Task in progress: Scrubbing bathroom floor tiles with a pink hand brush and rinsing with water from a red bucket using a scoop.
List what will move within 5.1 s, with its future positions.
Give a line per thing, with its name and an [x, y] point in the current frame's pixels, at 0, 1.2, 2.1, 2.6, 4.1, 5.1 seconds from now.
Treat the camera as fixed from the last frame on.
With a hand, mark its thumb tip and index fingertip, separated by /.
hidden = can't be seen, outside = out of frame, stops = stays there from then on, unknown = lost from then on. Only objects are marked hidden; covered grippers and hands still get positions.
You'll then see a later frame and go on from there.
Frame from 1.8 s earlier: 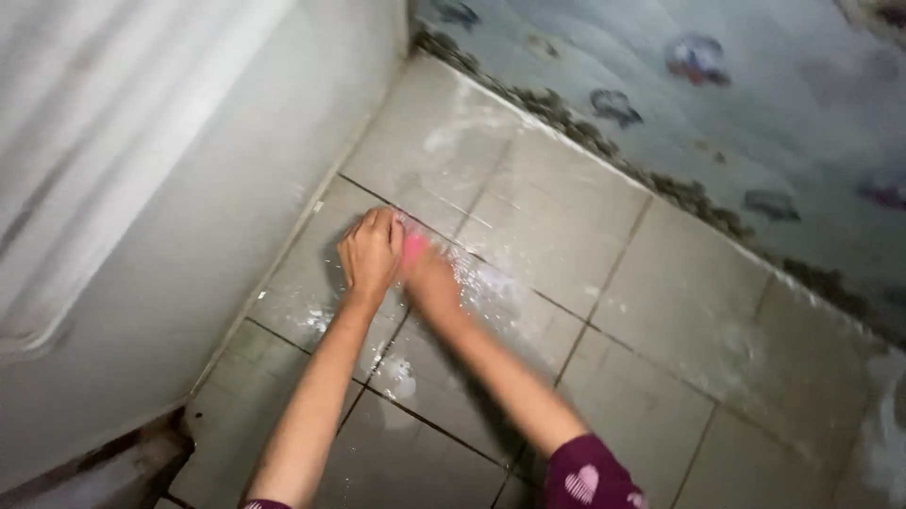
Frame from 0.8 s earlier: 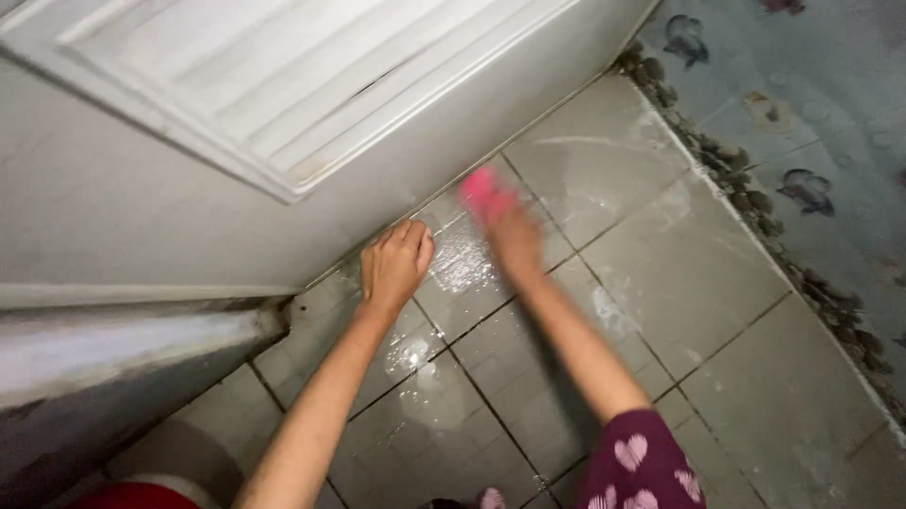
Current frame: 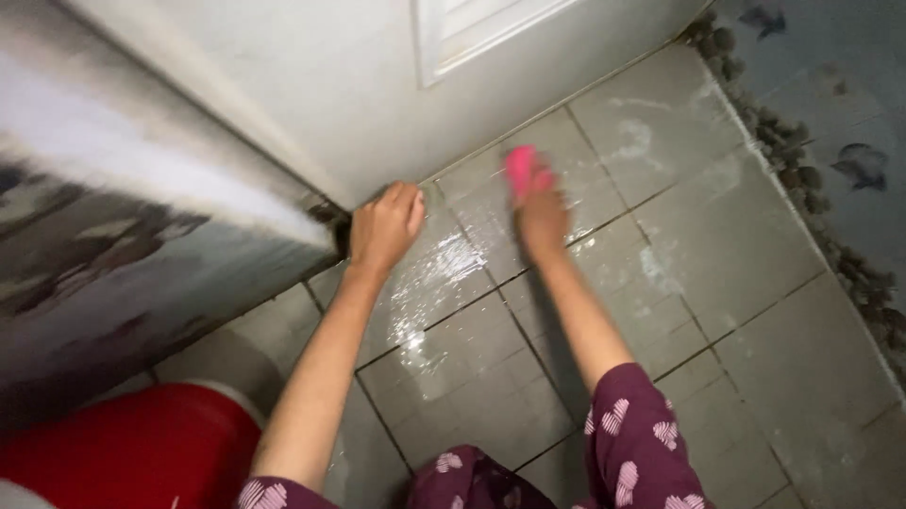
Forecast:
pink hand scrub brush: [527, 174] [421, 241] [392, 232] [411, 266] [377, 277] [338, 325]
left hand: [420, 196]/[412, 206] [371, 275]/[368, 283] [329, 322]/[329, 327] [340, 326]/[340, 331] [394, 298]/[390, 309] [298, 371]/[297, 374]
right hand: [524, 196]/[542, 185] [440, 264]/[451, 247] [398, 263]/[392, 224] [434, 286]/[433, 274] [387, 301]/[397, 278] [347, 347]/[332, 310]

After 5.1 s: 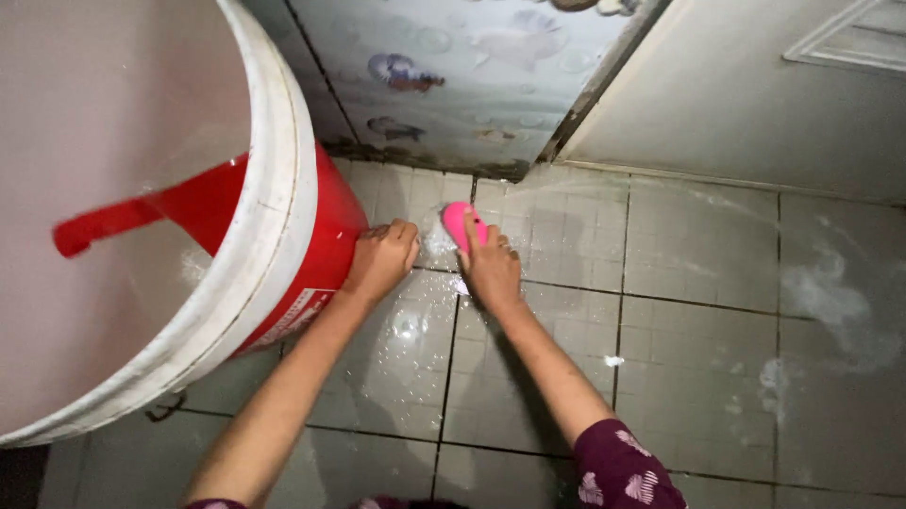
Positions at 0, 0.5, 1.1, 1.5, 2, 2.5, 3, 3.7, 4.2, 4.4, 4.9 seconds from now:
pink hand scrub brush: [464, 228] [483, 197] [363, 216] [354, 199] [371, 281] [365, 174] [453, 202] [483, 196] [504, 192] [480, 190] hidden
left hand: [412, 239]/[409, 241] [362, 293]/[355, 295] [369, 305]/[360, 310] [367, 302]/[362, 312] [367, 298]/[363, 310] [376, 287]/[371, 298] [382, 292]/[377, 303] [389, 286]/[384, 297] [391, 294]/[387, 302] [385, 301]/[383, 310] [388, 293]/[387, 300]
right hand: [458, 251]/[468, 214] [475, 219]/[489, 192] [368, 244]/[359, 207] [344, 215]/[341, 185] [378, 305]/[378, 280] [357, 193]/[370, 173] [437, 217]/[449, 214] [369, 181]/[377, 153] [509, 213]/[494, 176] [490, 202]/[471, 174] [348, 182]/[364, 168]

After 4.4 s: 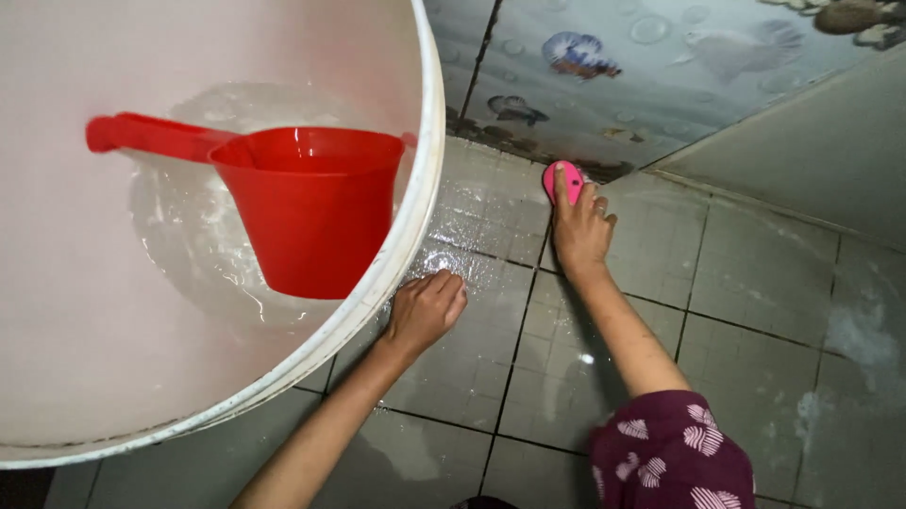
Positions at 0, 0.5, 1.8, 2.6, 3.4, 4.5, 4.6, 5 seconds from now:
pink hand scrub brush: [563, 185] hidden [465, 212] [430, 217] [427, 214] [405, 277] [429, 265] [369, 304]
left hand: [459, 286]/[454, 295] [462, 279]/[458, 285] [439, 289]/[411, 295] [414, 277]/[393, 283] [408, 307]/[401, 312] [274, 336]/[274, 361] [285, 342]/[283, 366] [300, 342]/[296, 360]
right hand: [568, 199]/[559, 168] [435, 156]/[452, 143] [459, 234]/[464, 194] [426, 246]/[428, 199] [428, 237]/[422, 202] [418, 312]/[414, 288] [432, 295]/[428, 252] [379, 331]/[364, 298]

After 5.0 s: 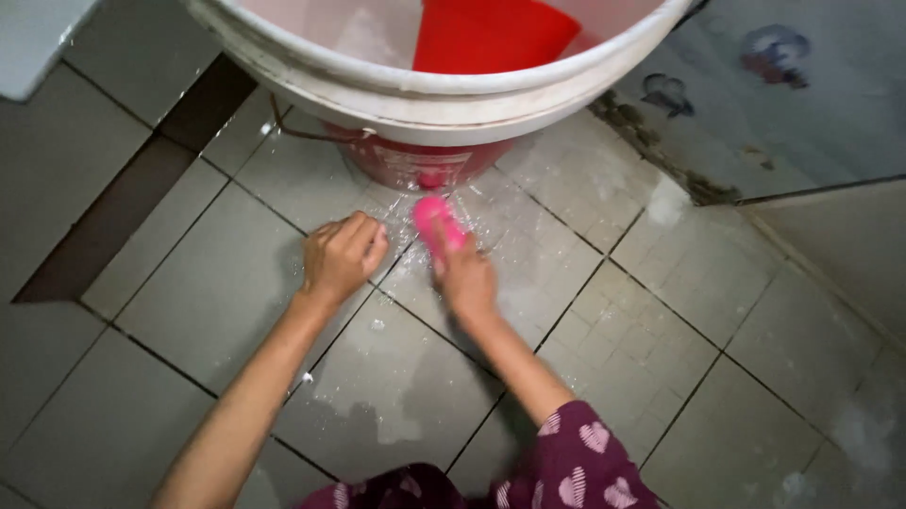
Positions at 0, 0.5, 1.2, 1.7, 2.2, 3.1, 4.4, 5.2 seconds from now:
pink hand scrub brush: [439, 228] [533, 205] [400, 272] [368, 198] [462, 252] [374, 312] [453, 275] [475, 286]
left hand: [381, 229]/[371, 243] [386, 230]/[372, 245] [363, 209]/[353, 227] [344, 192]/[337, 215] [330, 197]/[324, 220] [368, 216]/[361, 234] [417, 230]/[407, 240] [431, 231]/[422, 237]
right hand: [437, 256]/[437, 220] [517, 230]/[537, 194] [406, 303]/[401, 276] [368, 234]/[359, 198] [461, 285]/[454, 241] [378, 342]/[365, 307] [443, 298]/[472, 288] [481, 314]/[488, 308]

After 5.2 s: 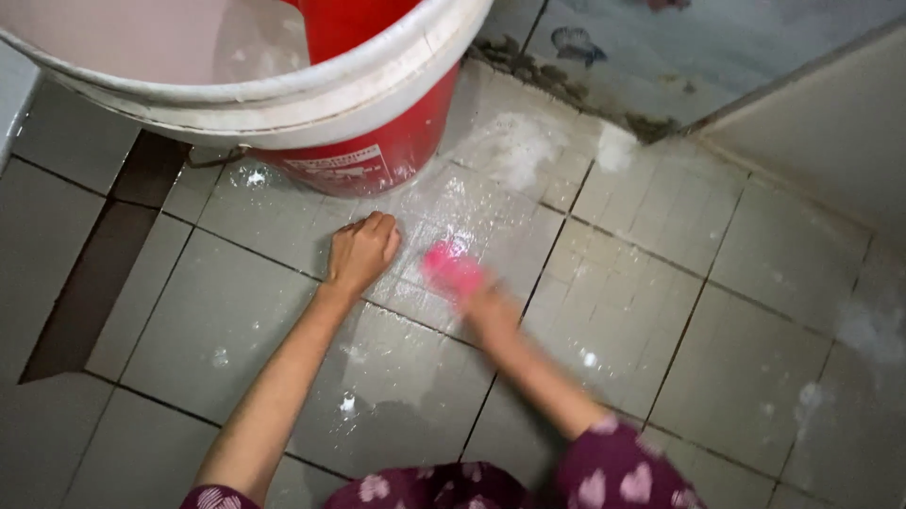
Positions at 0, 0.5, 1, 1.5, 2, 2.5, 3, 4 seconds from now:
pink hand scrub brush: [454, 273] [429, 327] [450, 284] [496, 215] [464, 234] [469, 195] [494, 165] [398, 216]
left hand: [393, 229]/[385, 237] [416, 220]/[408, 227] [403, 220]/[395, 228] [406, 233]/[401, 240] [398, 231]/[394, 235] [381, 219]/[375, 225] [358, 220]/[351, 229] [334, 210]/[334, 212]
right hand: [466, 298]/[472, 291] [439, 355]/[434, 312] [471, 307]/[466, 289] [499, 243]/[505, 200] [466, 263]/[489, 231] [470, 229]/[484, 184] [488, 199]/[509, 153] [420, 236]/[411, 200]

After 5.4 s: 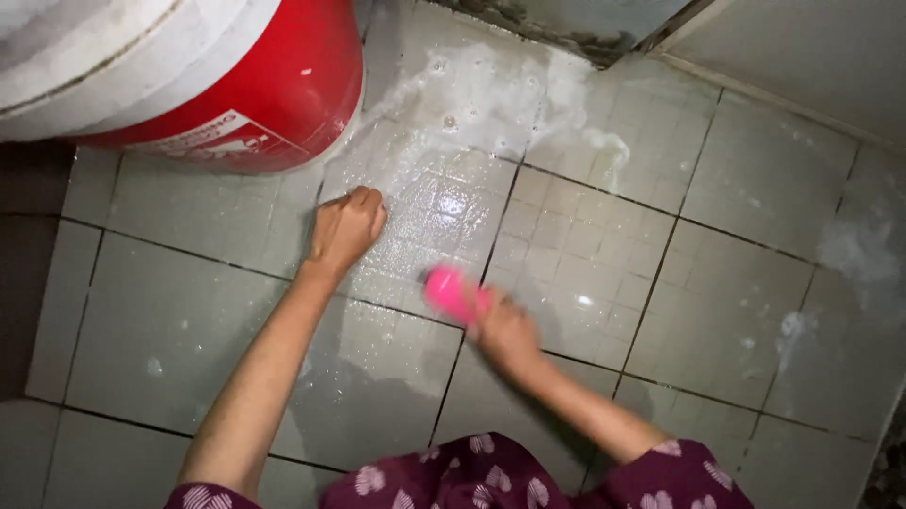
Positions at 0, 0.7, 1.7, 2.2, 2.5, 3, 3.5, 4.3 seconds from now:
pink hand scrub brush: [456, 296] [392, 190] [449, 89] [592, 87] [483, 137] [462, 172] [501, 156] [533, 95]
left hand: [377, 204]/[372, 212] [328, 204]/[322, 208] [336, 216]/[331, 227] [370, 212]/[366, 218] [367, 191]/[363, 197] [374, 197]/[371, 204] [379, 192]/[375, 199] [376, 199]/[372, 205]
right hand: [469, 318]/[477, 287] [416, 225]/[423, 200] [439, 123]/[481, 87] [570, 118]/[610, 91] [481, 184]/[496, 166] [458, 205]/[471, 161] [505, 191]/[521, 171] [518, 124]/[551, 80]

